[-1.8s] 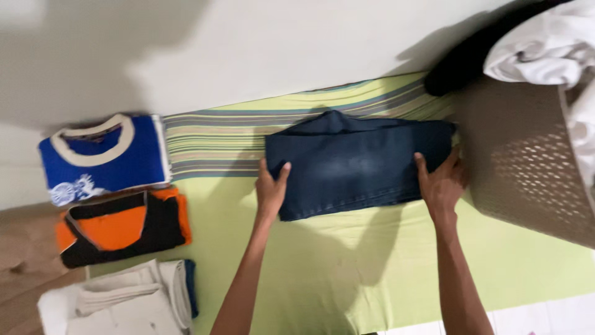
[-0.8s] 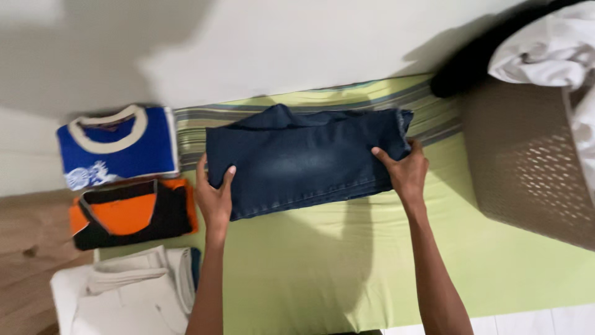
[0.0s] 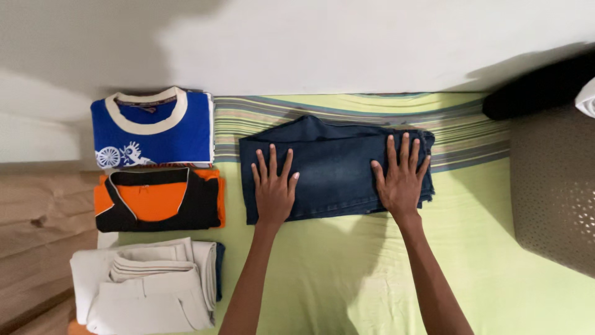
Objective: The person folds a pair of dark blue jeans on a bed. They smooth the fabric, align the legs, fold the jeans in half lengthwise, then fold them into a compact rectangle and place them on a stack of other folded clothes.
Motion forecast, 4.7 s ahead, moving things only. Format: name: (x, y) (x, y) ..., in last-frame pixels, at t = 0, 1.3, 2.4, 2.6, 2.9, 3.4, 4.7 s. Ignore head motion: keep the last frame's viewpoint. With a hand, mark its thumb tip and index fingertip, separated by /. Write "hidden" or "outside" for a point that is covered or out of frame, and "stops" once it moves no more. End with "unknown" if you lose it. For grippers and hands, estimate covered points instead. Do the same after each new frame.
dark blue jeans: (336, 171) (336, 170) (363, 166) (364, 169) (368, 169) (363, 170) (350, 168)
left hand: (298, 175)/(290, 151) (259, 187)/(245, 181) (318, 182)/(319, 155) (323, 165)/(325, 139) (334, 167)/(335, 141) (346, 181)/(315, 144) (274, 184)/(266, 153)
right hand: (374, 162)/(392, 137) (280, 186)/(286, 161) (330, 159)/(338, 139) (336, 160)/(345, 146) (347, 157)/(349, 145) (345, 168)/(352, 142) (299, 161)/(300, 137)

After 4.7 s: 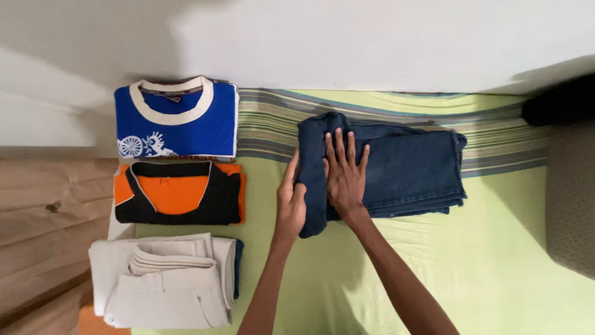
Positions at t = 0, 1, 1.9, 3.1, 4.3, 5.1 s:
dark blue jeans: (379, 169) (386, 168) (388, 171) (403, 167) (418, 159) (374, 170)
left hand: (301, 182)/(294, 150) (366, 174)/(373, 152) (350, 155)/(334, 127) (375, 196)/(346, 161) (449, 193)/(446, 169) (337, 177)/(332, 152)
right hand: (324, 160)/(327, 135) (385, 174)/(392, 156) (376, 183)/(383, 160) (389, 171)/(392, 150) (446, 186)/(437, 179) (424, 187)/(443, 171)

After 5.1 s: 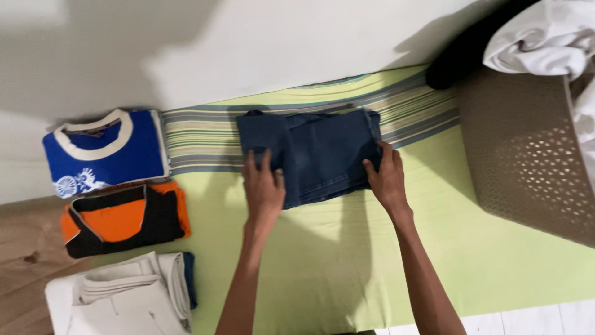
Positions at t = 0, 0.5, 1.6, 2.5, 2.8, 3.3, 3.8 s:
dark blue jeans: (312, 156) (321, 154) (324, 153) (322, 153) (312, 155) (301, 158) (307, 156)
left hand: (277, 171)/(266, 149) (313, 174)/(293, 147) (286, 162)/(259, 148) (274, 164)/(252, 151) (237, 159)/(235, 157) (218, 183)/(203, 170) (260, 192)/(253, 175)
right hand: (367, 163)/(380, 143) (379, 154)/(391, 148) (323, 164)/(322, 144) (304, 172)/(319, 140) (257, 179)/(252, 151) (303, 159)/(310, 136) (368, 149)/(389, 130)

